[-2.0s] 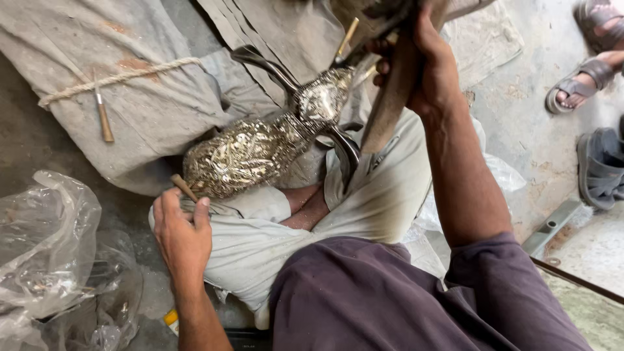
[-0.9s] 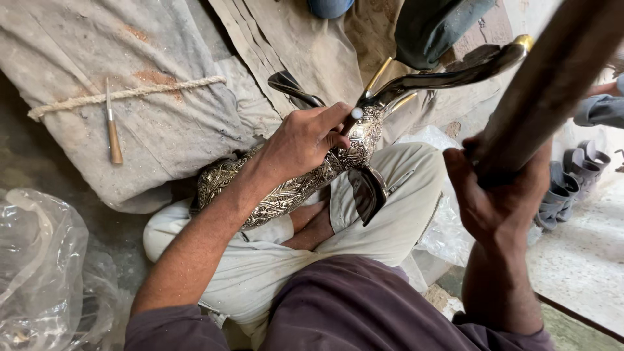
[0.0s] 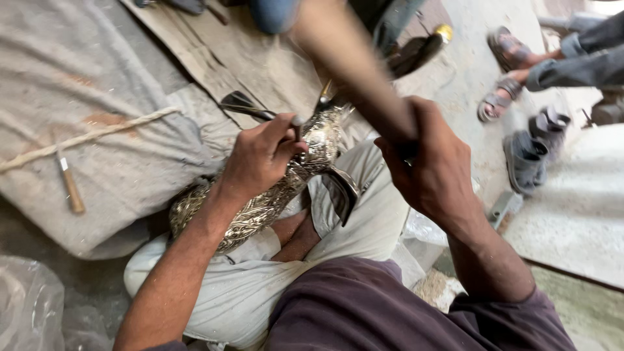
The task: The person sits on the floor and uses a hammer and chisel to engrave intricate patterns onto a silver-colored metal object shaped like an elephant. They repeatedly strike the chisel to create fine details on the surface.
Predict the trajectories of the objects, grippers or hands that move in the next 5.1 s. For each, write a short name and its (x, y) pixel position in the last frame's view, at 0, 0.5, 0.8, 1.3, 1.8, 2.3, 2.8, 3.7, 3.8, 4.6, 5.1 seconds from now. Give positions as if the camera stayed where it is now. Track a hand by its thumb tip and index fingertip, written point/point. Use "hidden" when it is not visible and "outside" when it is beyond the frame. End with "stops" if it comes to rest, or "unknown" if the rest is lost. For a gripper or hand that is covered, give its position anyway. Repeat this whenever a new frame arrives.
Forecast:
flat wooden mallet stick: (375, 98) (350, 118) (361, 122) (379, 111) (365, 126) (375, 117) (415, 77) (370, 90) (382, 100) (381, 76) (364, 113)
small metal chisel: (296, 130) (302, 136) (302, 139) (302, 134) (300, 138) (302, 128) (295, 116) (286, 108) (286, 108) (279, 118) (289, 120)
left hand: (305, 139)/(302, 121) (305, 146)/(306, 134) (307, 143)/(307, 115) (303, 142)/(308, 122) (302, 143)/(306, 128) (310, 141)/(305, 120) (308, 134)/(296, 108) (296, 122)/(288, 107) (296, 120)/(286, 106) (299, 129)/(282, 117) (297, 129)/(290, 122)
right hand: (382, 143)/(407, 100) (400, 131)/(396, 101) (398, 127)/(401, 103) (403, 135)/(411, 107) (406, 134)/(407, 122) (413, 125)/(421, 115) (391, 131)/(421, 95) (400, 101)/(404, 92) (405, 103)/(409, 98) (387, 131)/(415, 82) (386, 120)/(386, 100)

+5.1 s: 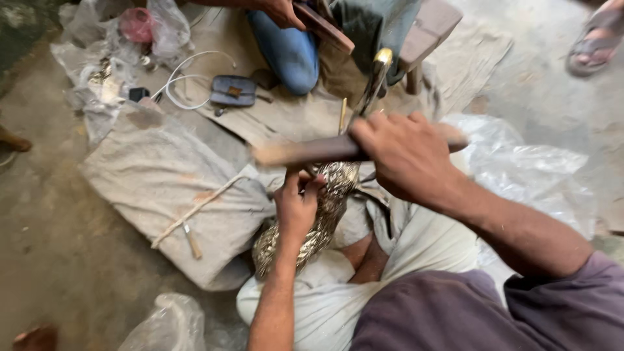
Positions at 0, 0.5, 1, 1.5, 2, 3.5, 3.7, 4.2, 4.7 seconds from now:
flat wooden mallet stick: (351, 147) (373, 170) (393, 153) (386, 123) (362, 151) (364, 116) (355, 150) (336, 117) (327, 130)
small metal chisel: (311, 173) (326, 184) (316, 181) (328, 183) (329, 185) (311, 180) (311, 182) (307, 177) (303, 174)
left hand: (319, 177)/(313, 174) (325, 184)/(332, 169) (326, 185)/(319, 172) (331, 190)/(330, 174) (333, 190)/(330, 175) (323, 185)/(314, 180) (320, 185)/(312, 180) (320, 184)/(310, 178) (317, 183)/(308, 175)
right hand: (372, 146)/(363, 132) (409, 189)/(392, 156) (387, 191)/(408, 171) (379, 167)/(393, 138) (384, 158)/(386, 142) (372, 176)/(376, 128) (383, 145)/(362, 126) (354, 160)/(349, 118) (363, 135)/(344, 113)

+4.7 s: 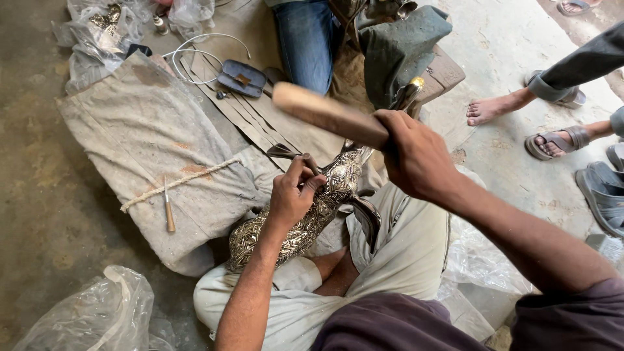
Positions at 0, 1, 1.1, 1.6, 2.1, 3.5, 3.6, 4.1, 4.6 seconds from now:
engraved metal elephant: (320, 208) (320, 208) (320, 208) (320, 208) (320, 208) (320, 208) (320, 208) (327, 203) (334, 223)
flat wooden mallet stick: (356, 127) (351, 141) (372, 147) (361, 142) (356, 96) (453, 226) (453, 273) hidden hidden
small metal chisel: (312, 166) (317, 168) (319, 170) (316, 169) (316, 160) (196, 284) (198, 303) (225, 292) (230, 300)
left hand: (325, 177)/(316, 168) (328, 178)/(320, 171) (327, 176)/(320, 167) (324, 175)/(319, 168) (326, 170)/(319, 163) (212, 279)/(193, 281) (210, 289)/(192, 293) (244, 291)/(223, 282) (246, 298)/(228, 292)
right hand: (389, 141)/(379, 115) (384, 145)/(381, 129) (387, 149)/(378, 132) (386, 146)/(374, 126) (383, 120)/(381, 90) (444, 250)/(455, 243) (438, 255)/(449, 244) (391, 25)/(383, 39) (486, 155)/(482, 177)

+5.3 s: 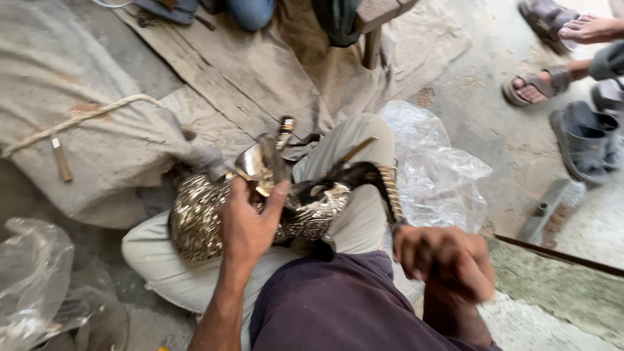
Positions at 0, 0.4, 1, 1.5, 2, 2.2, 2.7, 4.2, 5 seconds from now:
engraved metal elephant: (283, 213) (318, 166) (268, 168) (261, 162) (265, 187) (269, 186) (269, 189) (278, 192) (273, 193)
small metal chisel: (249, 185) (286, 167) (246, 163) (263, 183) (338, 197) (367, 202) (332, 209) (335, 206) (337, 226)
left hand: (282, 185)/(262, 184) (320, 159)/(313, 153) (265, 146)/(259, 167) (266, 187)/(251, 183) (351, 314)/(337, 302) (327, 326)/(310, 303) (326, 331)/(316, 311) (329, 330)/(319, 311) (332, 329)/(324, 307)
right hand: (462, 262)/(444, 281) (420, 346)/(445, 342) outside/(344, 328) (332, 339)/(327, 320) (359, 282)/(344, 276) (354, 216)/(348, 210) (331, 223)/(327, 216) (339, 219)/(339, 219) (326, 237)/(327, 229)

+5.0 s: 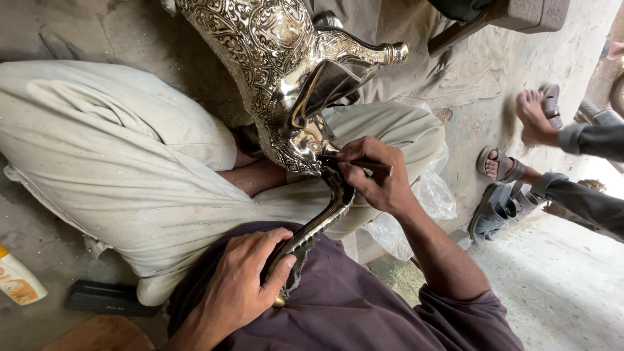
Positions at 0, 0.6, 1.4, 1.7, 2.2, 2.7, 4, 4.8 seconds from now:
engraved metal elephant: (285, 83) (283, 91) (285, 92) (288, 91) (289, 91) (291, 90) (304, 71) (309, 91)
small metal chisel: (363, 165) (369, 181) (389, 187) (388, 175) (387, 175) (387, 179) (464, 183) (420, 213)
left hand: (292, 260)/(288, 234) (294, 259)/(290, 235) (297, 261)/(293, 232) (296, 262)/(294, 233) (293, 262)/(290, 235) (294, 264)/(290, 236) (366, 252)/(354, 232) (341, 238)/(333, 234)
right hand: (343, 168)/(346, 161) (353, 182)/(352, 172) (373, 187)/(368, 178) (370, 179)/(372, 174) (369, 182)/(363, 177) (372, 188)/(365, 184) (448, 166)/(454, 163) (406, 203)/(406, 192)

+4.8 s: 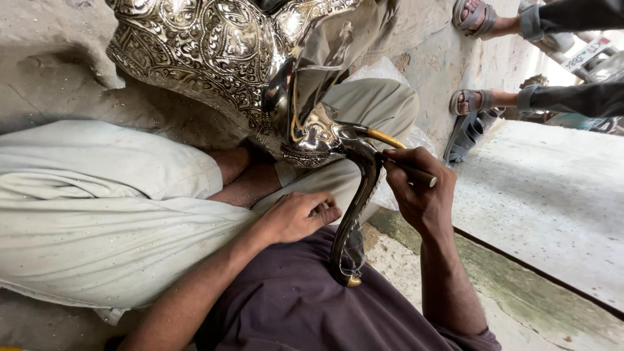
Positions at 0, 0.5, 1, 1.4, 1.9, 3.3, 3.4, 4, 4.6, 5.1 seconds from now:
small metal chisel: (409, 171) (415, 171) (417, 173) (418, 179) (420, 187) (413, 212) (413, 214) (408, 232) (401, 244) (397, 259)
right hand: (394, 165)/(391, 154) (402, 165)/(395, 161) (404, 169)/(392, 162) (403, 171)/(392, 165) (405, 179)/(394, 176) (399, 201)/(393, 198) (399, 203)/(392, 199) (393, 223)/(387, 221) (386, 233)/(381, 230) (382, 249)/(378, 249)

